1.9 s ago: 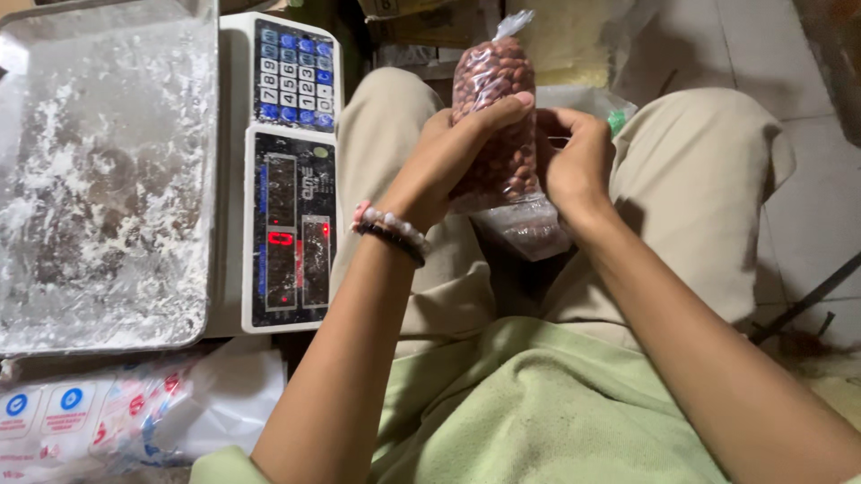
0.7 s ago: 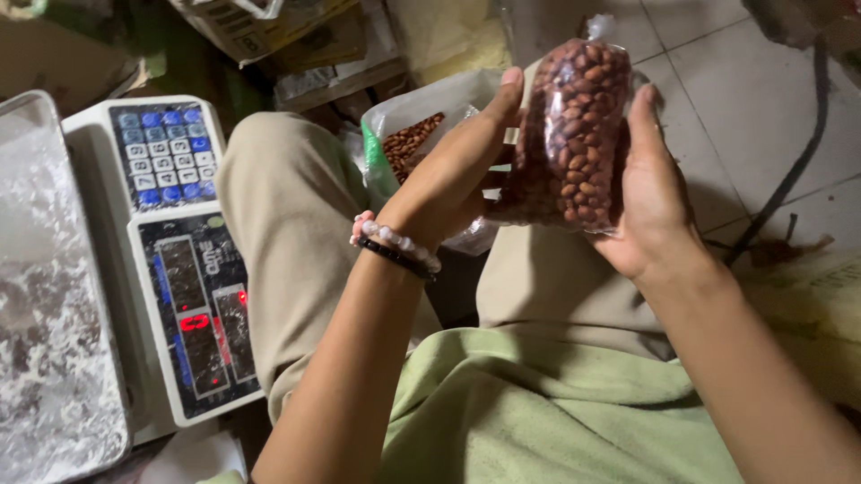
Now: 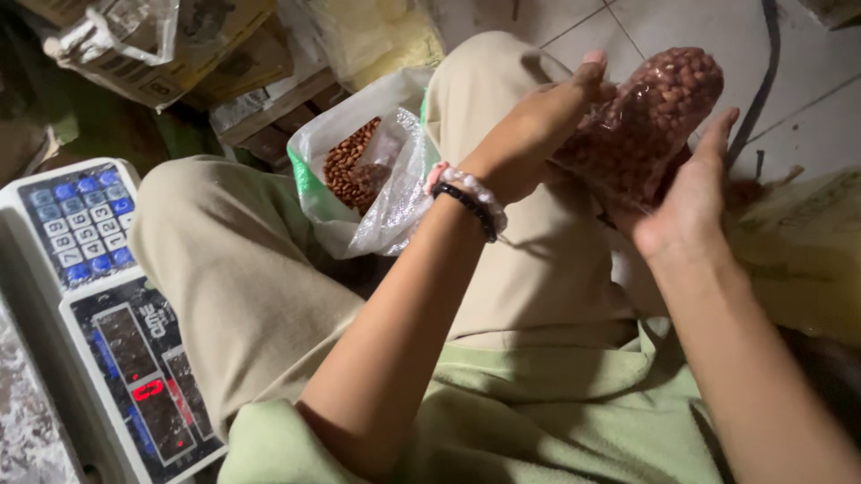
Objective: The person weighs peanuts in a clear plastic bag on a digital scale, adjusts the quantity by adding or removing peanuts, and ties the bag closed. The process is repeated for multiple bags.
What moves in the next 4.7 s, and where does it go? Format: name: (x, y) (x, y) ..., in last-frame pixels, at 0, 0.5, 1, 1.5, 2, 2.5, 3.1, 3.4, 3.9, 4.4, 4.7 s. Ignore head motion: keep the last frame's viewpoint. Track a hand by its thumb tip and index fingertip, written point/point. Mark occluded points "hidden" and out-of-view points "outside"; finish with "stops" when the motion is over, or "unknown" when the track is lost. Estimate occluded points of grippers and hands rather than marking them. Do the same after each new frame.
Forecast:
left hand: (595, 60)/(608, 94) (630, 114)/(620, 112) (628, 134)/(628, 128) (639, 132)/(637, 139) (613, 112)/(622, 99) (482, 128)/(498, 112) (297, 245)/(316, 217) (204, 344)/(220, 311) outside/(147, 483) outside outside
right hand: (739, 108)/(644, 110) (640, 112)/(613, 112) (641, 124)/(601, 114) (621, 128)/(592, 123) (615, 102)/(606, 81) (507, 116)/(489, 87) (317, 256)/(284, 224) (222, 350)/(181, 330) outside outside outside

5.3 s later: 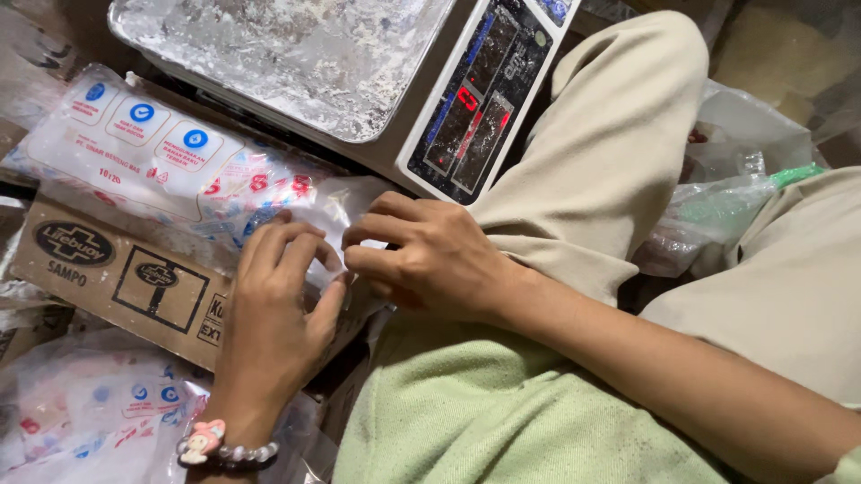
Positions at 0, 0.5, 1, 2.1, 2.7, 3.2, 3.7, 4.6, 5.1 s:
open clear plastic bag: hidden (370, 242) (413, 193) (743, 92) (754, 137) (738, 169) (728, 198) (735, 155) (700, 132)
left hand: (336, 282)/(324, 257) (359, 234)/(358, 208) (399, 226)/(352, 194) (652, 68)/(639, 41) (679, 126)/(674, 38) (778, 197)/(747, 152) (692, 188)/(713, 172) (717, 168)/(732, 169) (689, 194)/(729, 185)
right hand: (371, 270)/(355, 257) (393, 213)/(388, 203) (492, 137)/(481, 139) (857, 84)/(847, 83) (858, 152)/(859, 163) (743, 175)/(757, 189) (759, 183)/(773, 200) (740, 189)/(772, 151) (716, 201)/(732, 171)

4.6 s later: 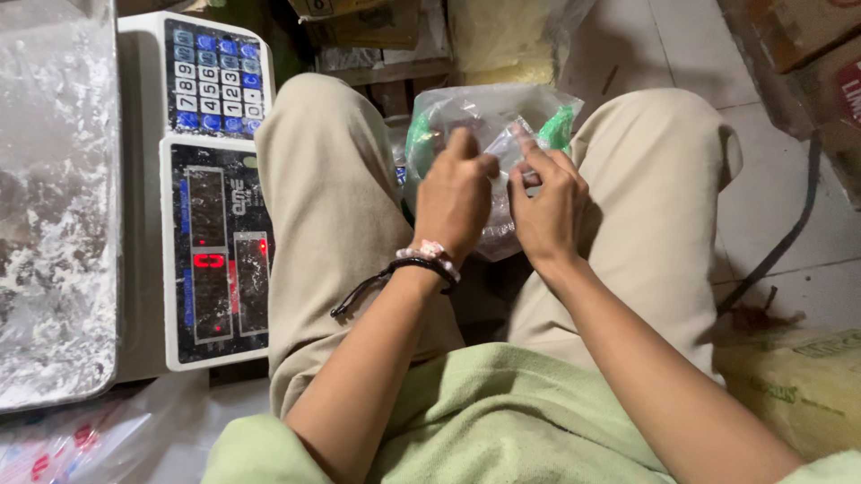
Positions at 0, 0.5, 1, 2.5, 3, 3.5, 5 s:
open clear plastic bag: (492, 151) (463, 142) (462, 152) (445, 164) (458, 158) (468, 140) (464, 149)
clear plastic scoop: hidden hidden hidden (476, 148) (475, 120) (503, 100) (517, 128)
left hand: (486, 170)/(497, 163) (487, 198)/(510, 172) (456, 160)/(458, 137) (467, 196)/(466, 171) (484, 214)/(502, 190) (461, 140)/(455, 131) (461, 168)/(456, 120)
right hand: (518, 172)/(516, 129) (519, 182)/(515, 150) (513, 125)/(526, 105) (465, 164)/(495, 162) (492, 100)/(491, 89) (553, 68)/(536, 69) (510, 97)/(537, 70)

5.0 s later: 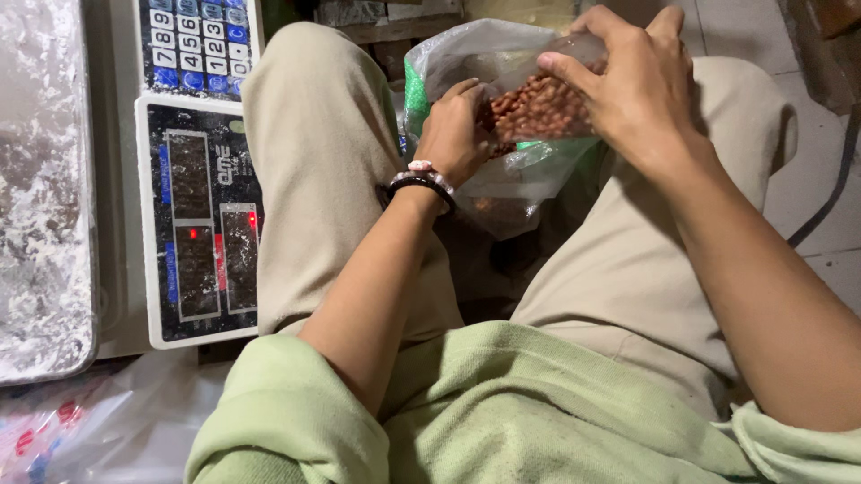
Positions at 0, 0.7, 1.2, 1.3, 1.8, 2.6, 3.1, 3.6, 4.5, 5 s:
open clear plastic bag: (484, 121) (480, 115) (471, 106) (464, 101) (462, 102) (463, 103) (466, 102) (466, 97) stops
clear plastic scoop: (549, 100) (530, 88) (547, 73) (548, 80) (497, 108) (526, 109) (552, 79) (530, 84) (515, 76) (523, 75)
left hand: (480, 142)/(477, 88) (470, 129)/(475, 82) (462, 129)/(455, 71) (457, 120)/(448, 68) (461, 122)/(452, 71) (453, 130)/(446, 71) (454, 124)/(453, 68) (457, 120)/(458, 64) (456, 118)/(456, 68) (449, 120)/(452, 67)
right hand: (544, 62)/(577, 30) (525, 65)/(553, 21) (544, 50)/outside (536, 87)/(560, 31) (506, 145)/(495, 104) (552, 75)/(548, 64) (611, 34)/(593, 28) (535, 33)/(573, 15) (509, 27)/(563, 28) unknown

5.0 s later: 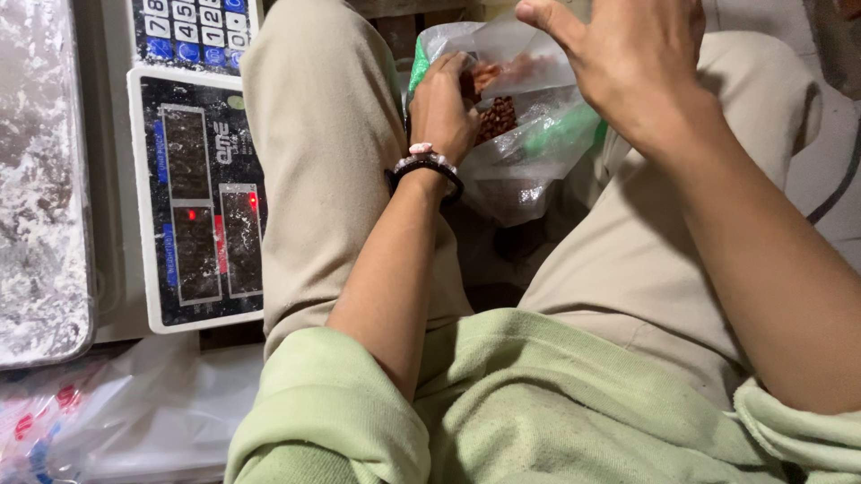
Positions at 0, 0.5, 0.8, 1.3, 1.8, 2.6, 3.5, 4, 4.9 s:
open clear plastic bag: (471, 81) (478, 87) (480, 91) (493, 104) (494, 110) (502, 107) (498, 118) (502, 107) (504, 119)
left hand: (456, 108)/(461, 52) (462, 108)/(462, 51) (470, 113)/(465, 56) (486, 117)/(490, 78) (494, 115)/(490, 96) (491, 115)/(502, 95) (478, 123)/(477, 118) (489, 123)/(497, 90) (494, 114)/(497, 105)

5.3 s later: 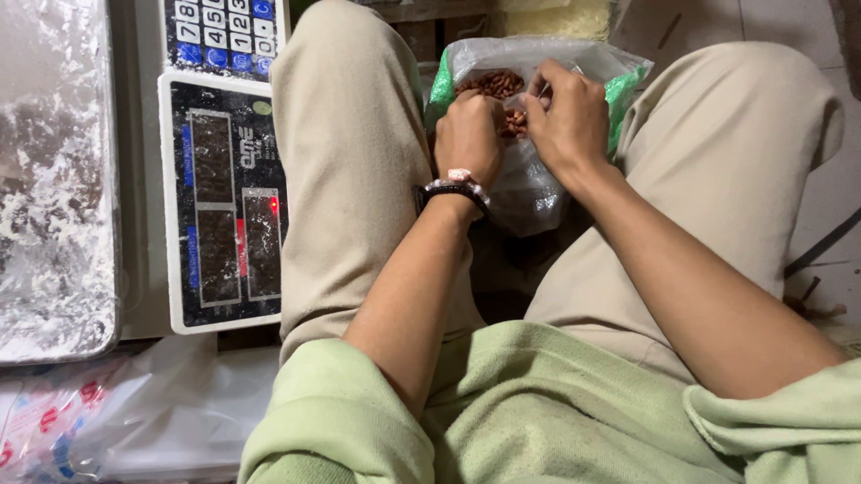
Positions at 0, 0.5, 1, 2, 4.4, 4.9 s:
left hand: (491, 117)/(503, 117) (508, 117)/(511, 101) (495, 114)/(505, 87) (490, 100)/(493, 70) unknown
right hand: (524, 98)/(537, 96) (542, 97)/(545, 97) (529, 101)/(553, 90) (553, 81)/(548, 97) unknown

